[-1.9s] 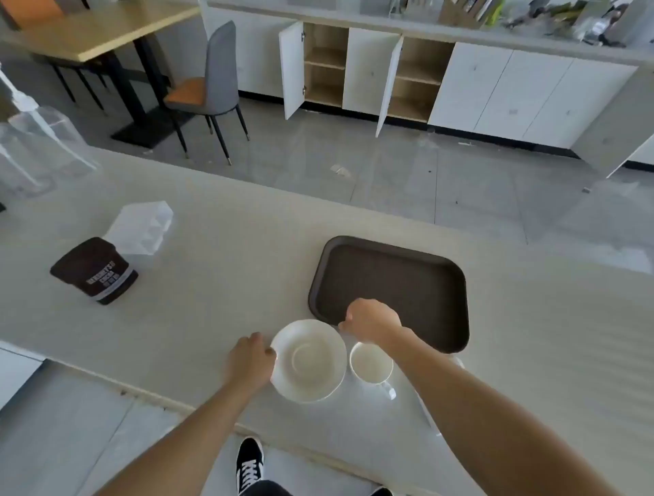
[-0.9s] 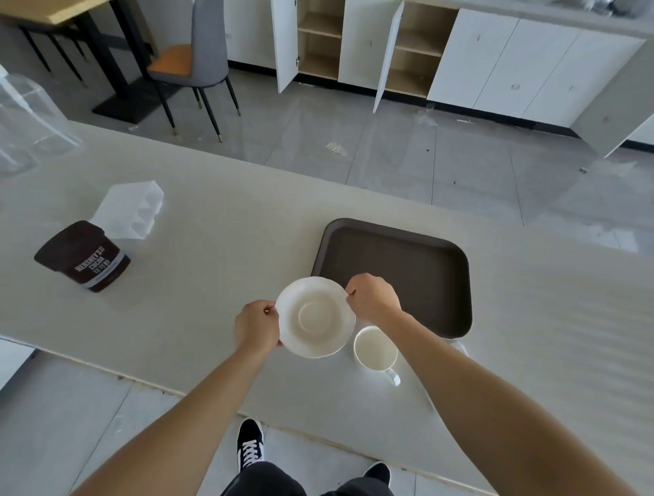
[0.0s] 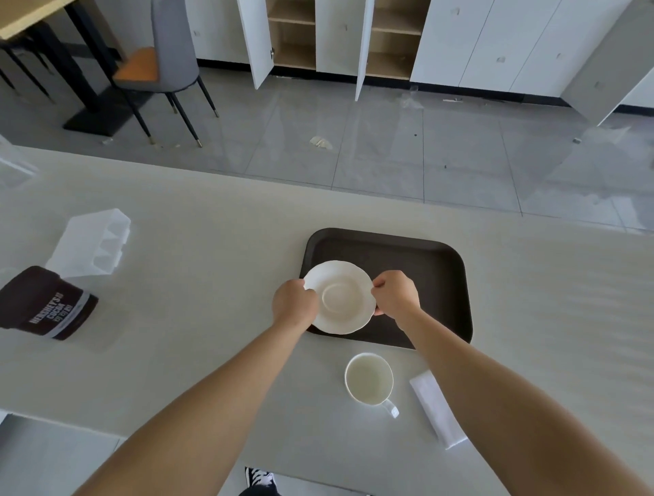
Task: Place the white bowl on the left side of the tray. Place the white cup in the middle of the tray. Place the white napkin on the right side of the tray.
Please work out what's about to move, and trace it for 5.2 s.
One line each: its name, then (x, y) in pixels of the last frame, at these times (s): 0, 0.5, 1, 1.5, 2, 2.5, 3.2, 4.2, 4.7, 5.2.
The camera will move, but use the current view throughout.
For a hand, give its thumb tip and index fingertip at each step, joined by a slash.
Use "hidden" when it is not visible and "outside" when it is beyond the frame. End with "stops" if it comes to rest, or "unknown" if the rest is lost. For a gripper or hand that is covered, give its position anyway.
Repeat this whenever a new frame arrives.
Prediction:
white cup with handle: (369, 379) (369, 379) (369, 379) (369, 379) (369, 379) (376, 360) (399, 315) stops
folded white napkin: (437, 409) (437, 409) (437, 409) (437, 409) (437, 409) (437, 409) (437, 409) (437, 409) (437, 409) (450, 401)
left hand: (303, 297)/(306, 291) (317, 296)/(316, 281) (312, 303)/(319, 296) (270, 330)/(264, 308) (274, 330)/(265, 310) (278, 328)/(268, 308) (274, 329)/(264, 306) stops
right hand: (385, 293)/(372, 294) (385, 293)/(373, 293) (386, 294)/(374, 298) (409, 337)/(399, 344) (383, 421)/(393, 392) (411, 382)/(411, 385) (431, 332)/(427, 322) (441, 340)/(445, 320) (457, 394)/(484, 379) (451, 395)/(478, 391)

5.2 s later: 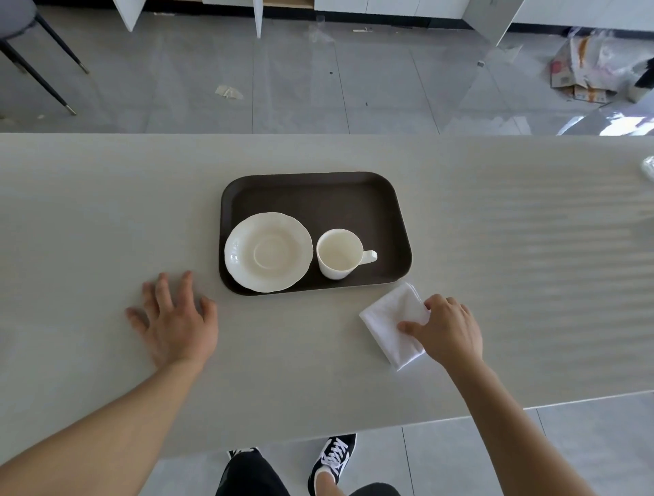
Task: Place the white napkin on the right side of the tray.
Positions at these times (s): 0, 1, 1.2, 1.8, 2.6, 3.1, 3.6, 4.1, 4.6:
white shallow bowl: (269, 253) (269, 253) (269, 253) (269, 253) (269, 253) (268, 252) (268, 248) (261, 220) (260, 208)
folded white napkin: (396, 325) (408, 233) (401, 229) (387, 252) stops
right hand: (400, 320)/(425, 310) (418, 239)/(425, 235) (411, 236)/(419, 238) (430, 246)/(454, 243) (311, 209)/(312, 210) (292, 223)/(290, 220) (295, 218)/(288, 217) (298, 205)/(292, 200) (298, 199)/(295, 193)

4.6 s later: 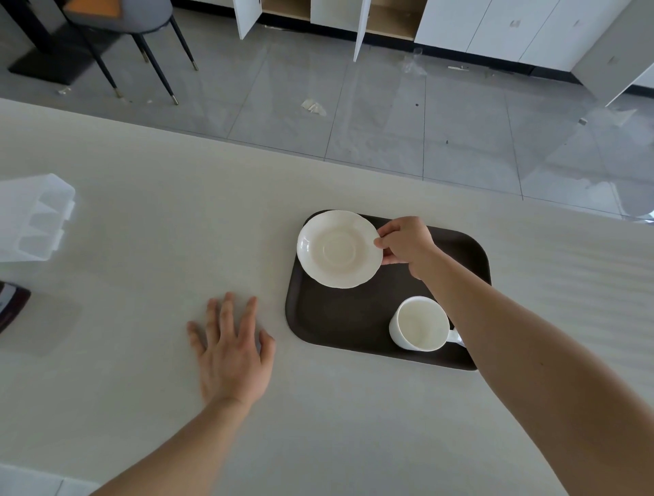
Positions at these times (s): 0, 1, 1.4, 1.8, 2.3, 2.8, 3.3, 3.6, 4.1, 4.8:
white cup with handle: (420, 324) (420, 324) (420, 324) (420, 324) (417, 288) (413, 258) (413, 249) stops
right hand: (379, 246)/(378, 239) (387, 241)/(389, 241) (462, 279)/(457, 272) (451, 343)/(446, 330) (445, 303)/(441, 302) (435, 273)/(435, 277) (422, 272)/(427, 289) (419, 269)/(424, 285) (406, 268)/(414, 282) (401, 272)/(414, 280)

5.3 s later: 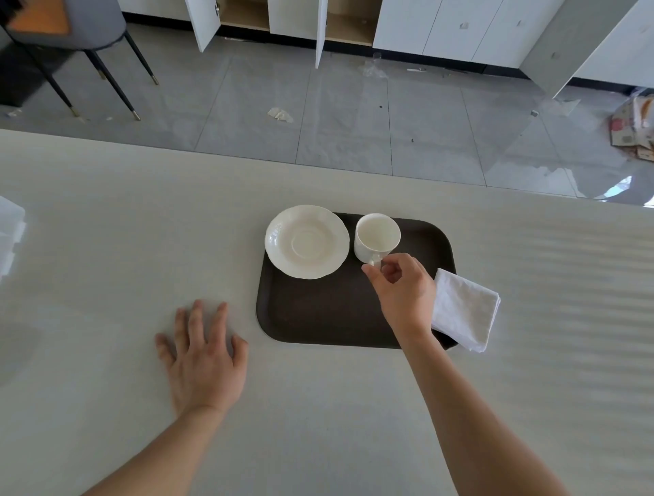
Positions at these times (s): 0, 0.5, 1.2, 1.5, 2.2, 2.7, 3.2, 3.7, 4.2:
folded white napkin: (465, 310) (465, 310) (468, 313) (465, 307) (422, 269) (431, 274) (441, 275) (433, 266) (429, 258)
left hand: (231, 339)/(219, 310) (231, 339)/(219, 310) (231, 340)/(218, 310) (232, 339)/(218, 311) (232, 339)/(219, 311) (241, 335)/(231, 311) (418, 306)/(414, 279) (388, 293)/(397, 292) (411, 298)/(405, 276)
right hand: (367, 266)/(383, 267) (446, 292)/(445, 290) (462, 303)/(484, 293) (468, 284)/(478, 281) (426, 252)/(439, 232) (441, 296)/(443, 279) (441, 304)/(443, 282) (444, 297)/(447, 285) (443, 287)/(447, 278)

